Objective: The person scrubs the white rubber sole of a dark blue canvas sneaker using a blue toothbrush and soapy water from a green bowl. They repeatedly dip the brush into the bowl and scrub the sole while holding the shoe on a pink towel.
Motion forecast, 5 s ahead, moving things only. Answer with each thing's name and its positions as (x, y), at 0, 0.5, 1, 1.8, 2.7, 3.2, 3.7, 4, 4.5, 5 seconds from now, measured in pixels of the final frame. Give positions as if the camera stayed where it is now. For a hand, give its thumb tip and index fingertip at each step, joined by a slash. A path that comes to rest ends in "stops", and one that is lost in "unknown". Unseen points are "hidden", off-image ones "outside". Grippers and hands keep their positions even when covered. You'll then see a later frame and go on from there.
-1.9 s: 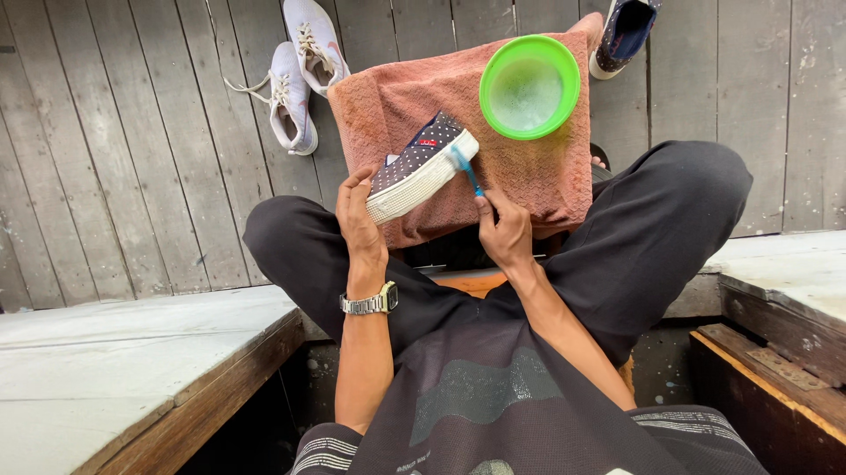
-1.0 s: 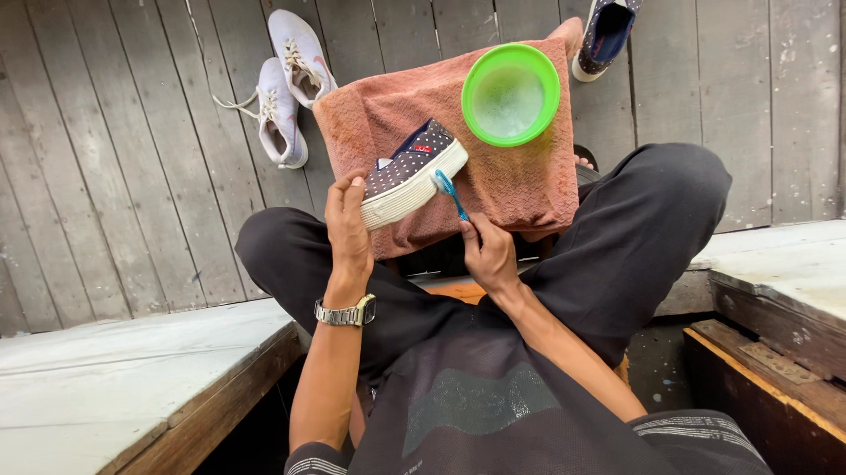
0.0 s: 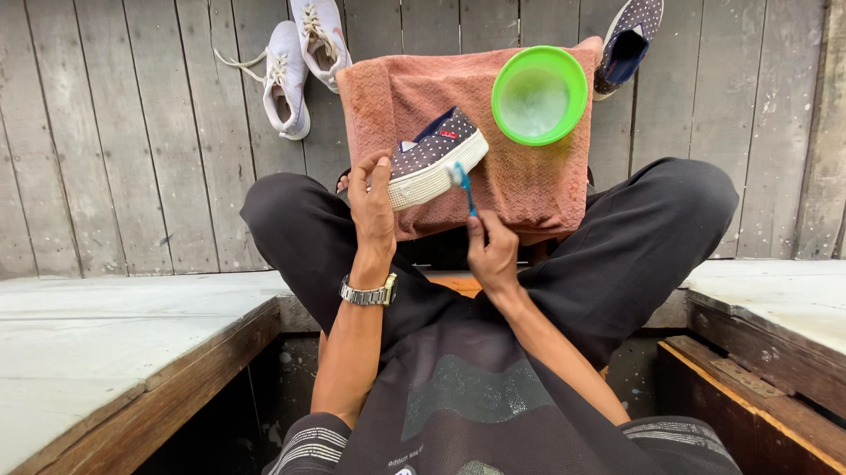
blue toothbrush: (468, 194) (464, 201) (522, 152) (522, 122) (537, 116) (531, 116) (528, 114) (540, 110) (534, 113) (539, 123)
right hand: (473, 217)/(468, 219) (470, 228)/(463, 229) (528, 180)/(517, 189) (539, 146)/(539, 148) (554, 138)/(555, 142) (548, 140)/(549, 145) (547, 140)/(548, 142) (556, 137)/(557, 139) (548, 139)/(548, 144) (563, 142)/(552, 149)

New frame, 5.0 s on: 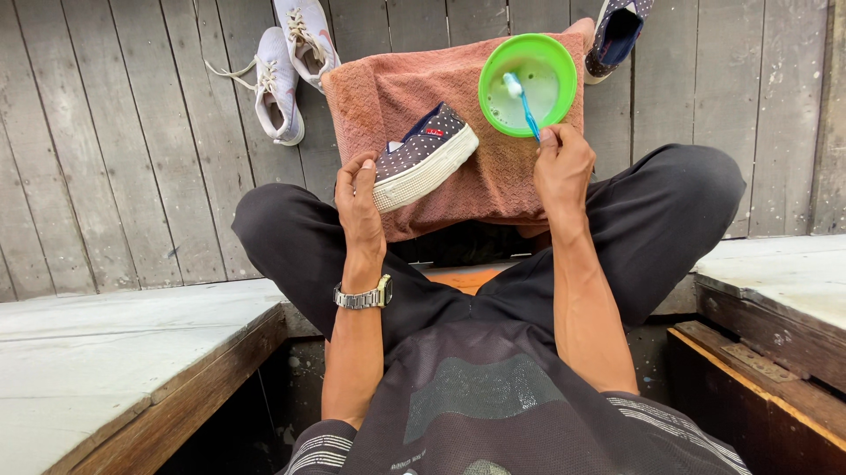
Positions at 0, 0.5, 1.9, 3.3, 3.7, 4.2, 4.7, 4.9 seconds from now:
blue toothbrush: (526, 110) (525, 118) (527, 124) (453, 192) (488, 164) (461, 180) (471, 171) (455, 186)
right hand: (552, 128)/(542, 135) (545, 150)/(542, 153) (547, 156)/(546, 158) (469, 213)/(467, 216) (500, 189)/(492, 197) (473, 204)/(470, 210) (484, 198)/(480, 204) (470, 208)/(469, 210)

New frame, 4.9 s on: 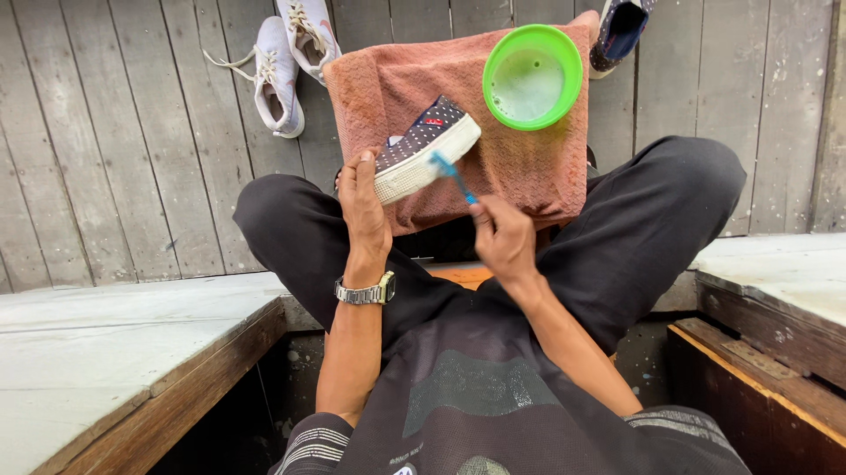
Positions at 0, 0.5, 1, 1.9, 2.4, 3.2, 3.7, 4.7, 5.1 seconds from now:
dark blue polka-dot sneaker: (426, 150) (422, 153) (423, 152) (436, 149) stops
blue toothbrush: (459, 181) (460, 183) (461, 185) (486, 186) (470, 196) (482, 186) (493, 176) (487, 183) (494, 185)
left hand: (373, 153)/(378, 147) (369, 156)/(385, 147) (362, 157)/(382, 147) (431, 194)/(404, 137) (431, 190)/(416, 139) stops
right hand: (474, 204)/(472, 205) (473, 209)/(470, 210) (475, 212)/(469, 206) (499, 214)/(489, 214) (488, 223)/(476, 223) (499, 220)/(489, 215) (507, 207)/(499, 200) (504, 213)/(500, 203) (510, 213)/(506, 205)

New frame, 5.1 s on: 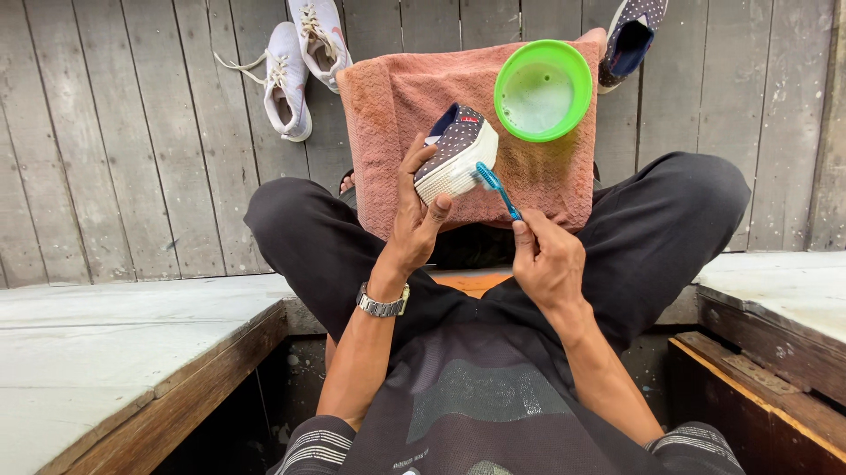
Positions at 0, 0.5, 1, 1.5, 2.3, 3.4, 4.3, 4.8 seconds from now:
blue toothbrush: (504, 194) (504, 190) (495, 201) (491, 204) (494, 198) (504, 190) (485, 203) (494, 192)
right hand: (519, 222)/(515, 214) (523, 218)/(520, 207) (509, 229)/(511, 217) (507, 233)/(507, 223) (510, 228)/(513, 217) (519, 221)/(518, 213) (500, 231)/(503, 219) (506, 223)/(509, 212)

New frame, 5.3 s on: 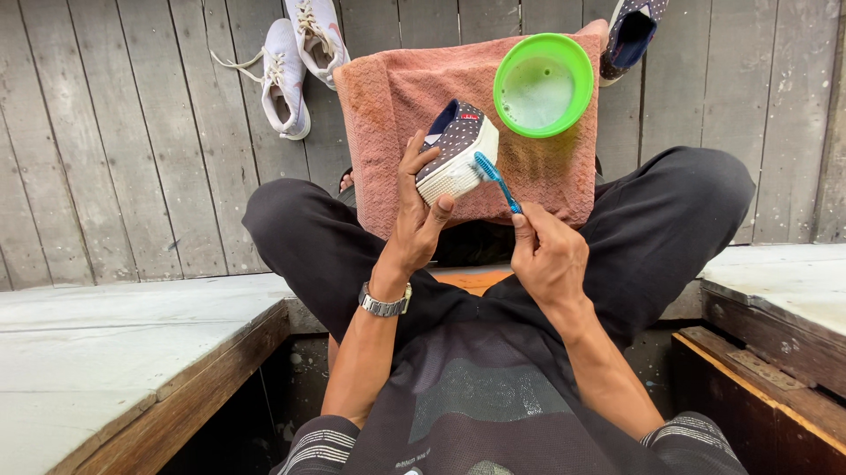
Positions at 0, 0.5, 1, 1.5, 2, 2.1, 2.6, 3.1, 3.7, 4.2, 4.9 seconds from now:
blue toothbrush: (502, 186) (490, 195) (480, 206) (487, 202) (499, 187) (479, 205) (494, 191) (503, 187) (498, 186) (499, 190) (485, 199)
right hand: (519, 216)/(519, 205) (505, 224)/(506, 214) (497, 233)/(496, 219) (502, 231)/(504, 220) (513, 218)/(512, 207) (497, 233)/(497, 219) (509, 223)/(510, 213) (517, 214)/(518, 204) (513, 217)/(514, 207) (512, 218)/(512, 206) (500, 230)/(503, 217)

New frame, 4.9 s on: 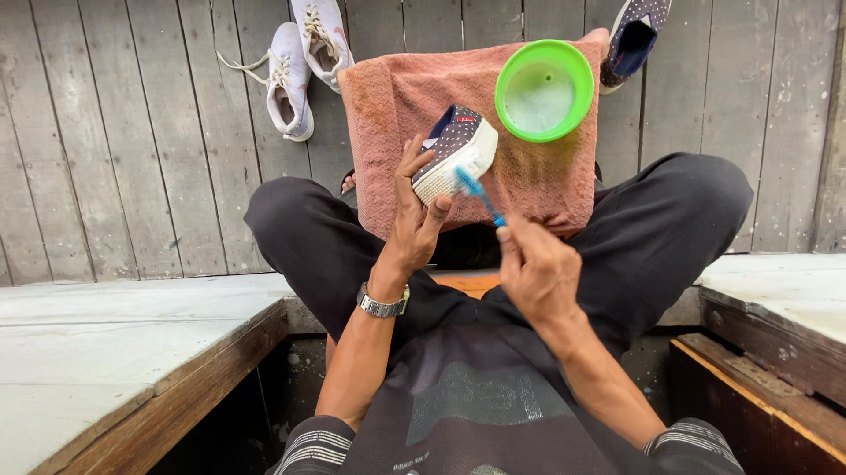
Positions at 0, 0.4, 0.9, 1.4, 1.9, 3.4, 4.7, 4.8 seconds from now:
blue toothbrush: (485, 199) (485, 191) (473, 202) (481, 190) (495, 178) (503, 174) (504, 184) (493, 200)
left hand: (451, 200)/(431, 153) (451, 198)/(432, 151) (449, 195)/(432, 150) (448, 197)/(432, 151) (453, 199)/(436, 152) (451, 200)/(438, 142) (470, 193)/(444, 158) (472, 194)/(441, 157)
right hand: (500, 230)/(503, 217) (502, 221)/(503, 207) (493, 228)/(493, 213) (495, 221)/(496, 206) (513, 206)/(510, 193) (515, 206)/(511, 191) (518, 215)/(517, 202) (510, 230)/(511, 216)

